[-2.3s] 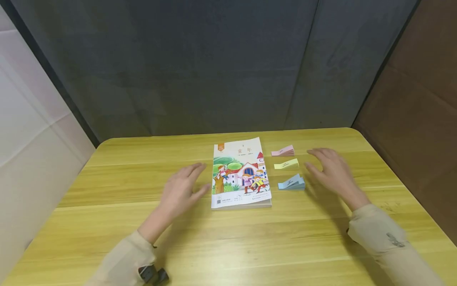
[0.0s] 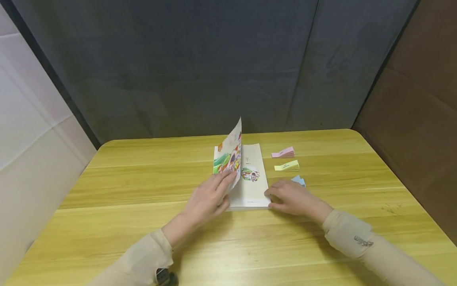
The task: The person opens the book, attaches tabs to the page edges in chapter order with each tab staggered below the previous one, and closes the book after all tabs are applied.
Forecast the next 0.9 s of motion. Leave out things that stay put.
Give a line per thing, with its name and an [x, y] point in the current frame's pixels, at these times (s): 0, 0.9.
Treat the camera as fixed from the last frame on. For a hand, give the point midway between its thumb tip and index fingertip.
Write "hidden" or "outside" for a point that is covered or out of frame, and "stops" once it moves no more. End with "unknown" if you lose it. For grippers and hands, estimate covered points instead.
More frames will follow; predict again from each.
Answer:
illustrated paperback book: [241, 174] [219, 175]
left hand: [221, 184] [191, 182]

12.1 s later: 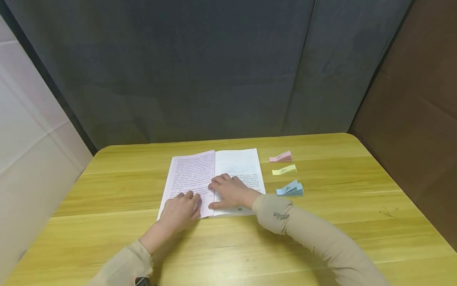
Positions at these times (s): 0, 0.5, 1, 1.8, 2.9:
left hand: [188, 204] [187, 204] [187, 204] [185, 201] [211, 179]
right hand: [199, 196] [200, 198] [200, 202] [203, 200] [246, 193]

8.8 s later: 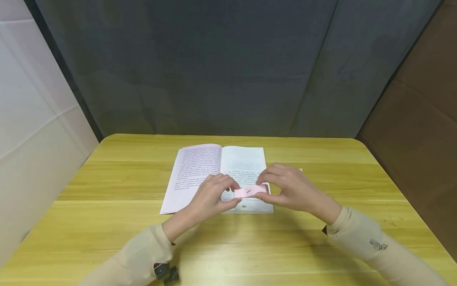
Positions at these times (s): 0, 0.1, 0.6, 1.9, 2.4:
pad of pink sticky tabs: hidden [251, 192] [253, 195] [247, 203] [248, 207]

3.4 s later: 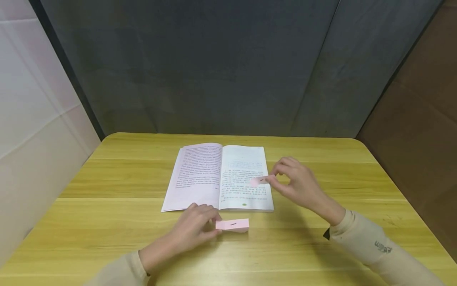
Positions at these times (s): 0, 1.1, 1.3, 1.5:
pad of pink sticky tabs: [233, 226] [219, 228] stops
single pink sticky tab: [261, 180] [267, 170] [269, 167] [269, 163]
left hand: [212, 226] [201, 226] [204, 212] [211, 196]
right hand: [260, 180] [266, 170] [267, 167] [267, 162]

